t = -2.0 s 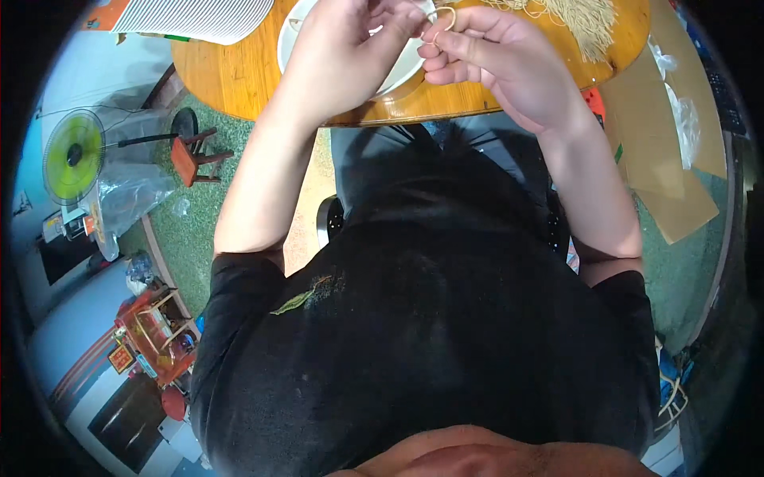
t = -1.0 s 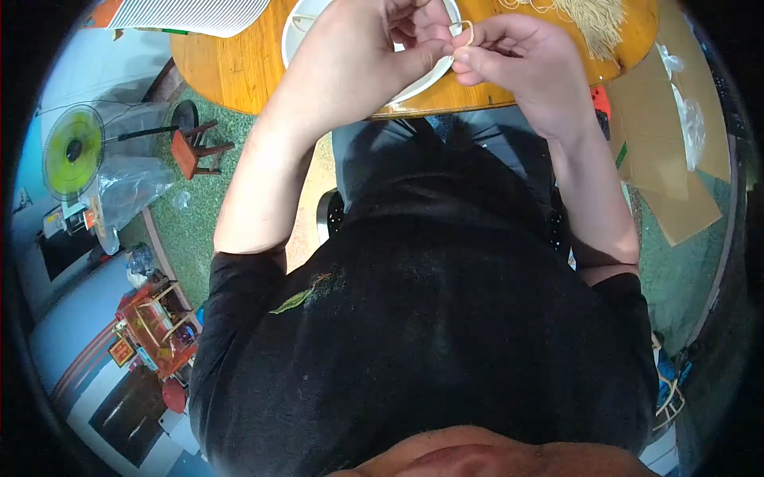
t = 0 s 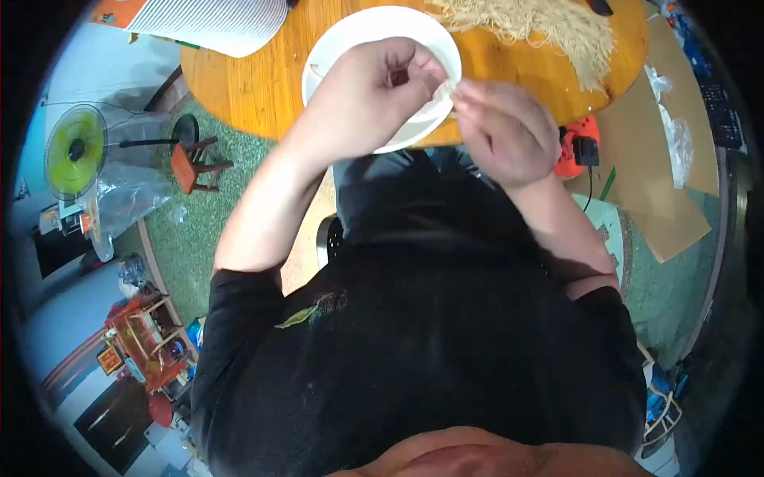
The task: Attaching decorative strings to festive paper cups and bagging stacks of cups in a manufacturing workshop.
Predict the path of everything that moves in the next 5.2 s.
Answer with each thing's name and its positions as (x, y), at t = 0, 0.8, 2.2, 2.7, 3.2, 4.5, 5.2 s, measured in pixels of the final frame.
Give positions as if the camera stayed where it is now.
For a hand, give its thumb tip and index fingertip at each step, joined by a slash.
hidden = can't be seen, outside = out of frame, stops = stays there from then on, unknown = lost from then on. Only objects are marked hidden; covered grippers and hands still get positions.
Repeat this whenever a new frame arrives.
orange patterned paper cup: (382, 78) (421, 64) hidden hidden hidden hidden hidden
beige string: (448, 91) (392, 76) hidden hidden hidden hidden hidden
clear plastic bag: hidden hidden hidden hidden outside (415, 32) (374, 55)
left hand: (437, 81)/(436, 82) (408, 107)/(389, 75) (406, 94)/(389, 66) (401, 95)/(387, 66) (404, 98)/(388, 68) (366, 80)/(377, 54) (313, 106)/(295, 93)
right hand: (458, 106)/(463, 104) (476, 118)/(523, 54) unknown

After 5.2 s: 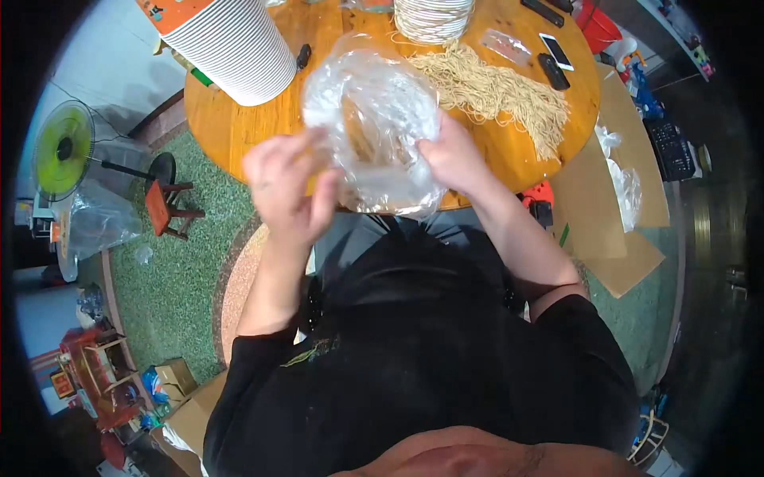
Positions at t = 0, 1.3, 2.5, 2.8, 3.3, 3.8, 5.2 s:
stack of paper cups with string handles: (432, 19) outside (470, 90) (476, 78) (562, 101) (635, 140) (544, 84)
clear plastic bag: (376, 129) (405, 141) (464, 241) (464, 241) (464, 241) (468, 206) (407, 131)
left hand: (336, 166)/(323, 152) (358, 153)/(362, 152) outside outside outside (457, 276)/(496, 255) (413, 156)/(421, 153)
right hand: (420, 139)/(410, 115) outside (526, 219)/(565, 193) (527, 211)/(561, 166) (497, 224)/(530, 159) (540, 222)/(571, 181) (453, 143)/(500, 96)

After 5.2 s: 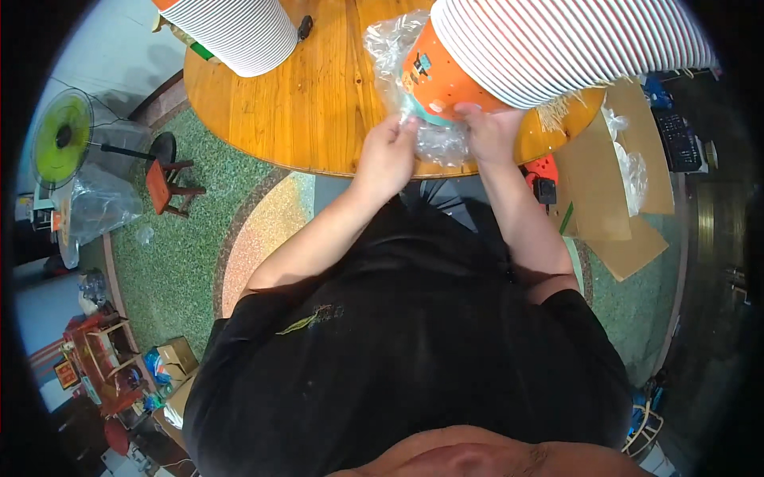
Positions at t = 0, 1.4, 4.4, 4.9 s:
stack of paper cups with string handles: (549, 51) (479, 9) outside outside
clear plastic bag: (408, 95) (426, 126) outside outside
left hand: (414, 121)/(422, 119) (376, 90)/(389, 74) unknown
right hand: (455, 106)/(504, 63) (487, 112)/(490, 104) unknown

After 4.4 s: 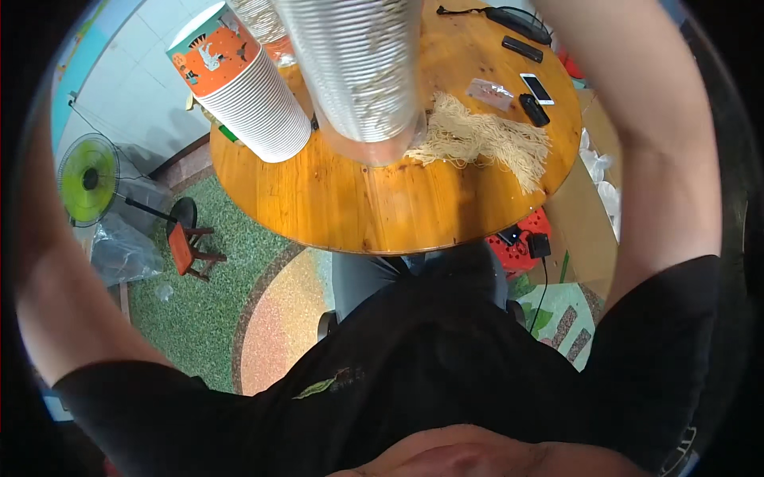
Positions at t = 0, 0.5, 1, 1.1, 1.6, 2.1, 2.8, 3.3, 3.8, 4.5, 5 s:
stack of paper cups with string handles: (359, 69) (424, 28) (458, 11) (444, 16) (430, 17) (429, 29) stops
clear plastic bag: (362, 83) (428, 36) (460, 18) (447, 22) (432, 18) (449, 13) stops
stack of paper cups without strings: (241, 88) (241, 88) (241, 88) (241, 88) (241, 88) (241, 88) (253, 99) (332, 189) (327, 125) (318, 105) (293, 67)

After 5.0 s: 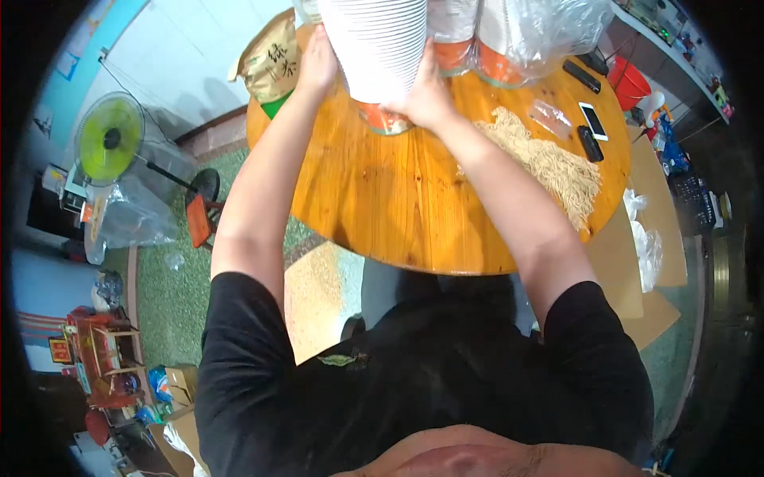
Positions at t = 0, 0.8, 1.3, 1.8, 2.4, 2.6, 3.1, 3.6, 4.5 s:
stack of paper cups without strings: (378, 54) (394, 35) (398, 36) (432, 130) stops
orange patterned paper cup: hidden hidden hidden hidden (447, 206) (442, 199) (410, 186) stops
beige string: hidden hidden hidden hidden hidden hidden hidden (536, 190) (518, 240)
left hand: (322, 26)/(331, 21) outside outside unknown
right hand: (386, 105)/(441, 39) (376, 83)/(447, 32) (379, 83)/(447, 37) (426, 94)/(484, 55) (461, 254)/(483, 178) (455, 252)/(477, 177) (529, 219)/(533, 211) (538, 195)/(540, 197) (525, 238)/(528, 236)

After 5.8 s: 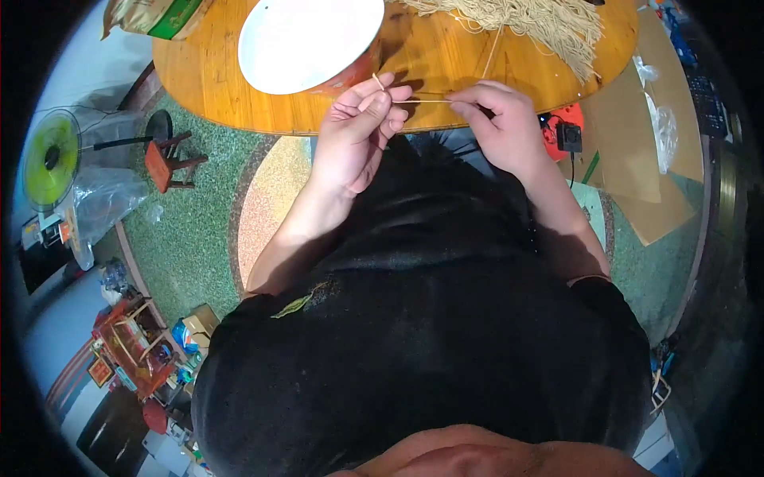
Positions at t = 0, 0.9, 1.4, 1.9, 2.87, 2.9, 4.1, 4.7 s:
orange patterned paper cup: (314, 39) (314, 39) (314, 39) (327, 47) (327, 61) (325, 63) (308, 55) (321, 68)
beige string: (436, 101) (427, 120) (428, 119) (403, 75) (391, 74) (391, 74) (381, 67) (357, 63)
left hand: (380, 95)/(389, 78) (376, 120)/(384, 119) (376, 120)/(382, 99) (342, 47)/(354, 37) (347, 66)/(361, 68) (346, 66)/(357, 69) (343, 67)/(351, 59) (353, 63)/(358, 63)
right hand: (459, 105)/(456, 100) (393, 133)/(396, 124) (395, 122)/(400, 117) (374, 69)/(382, 64) (365, 68)/(370, 60) (365, 68)/(370, 60) (405, 78)/(404, 51) (373, 49)/(379, 38)

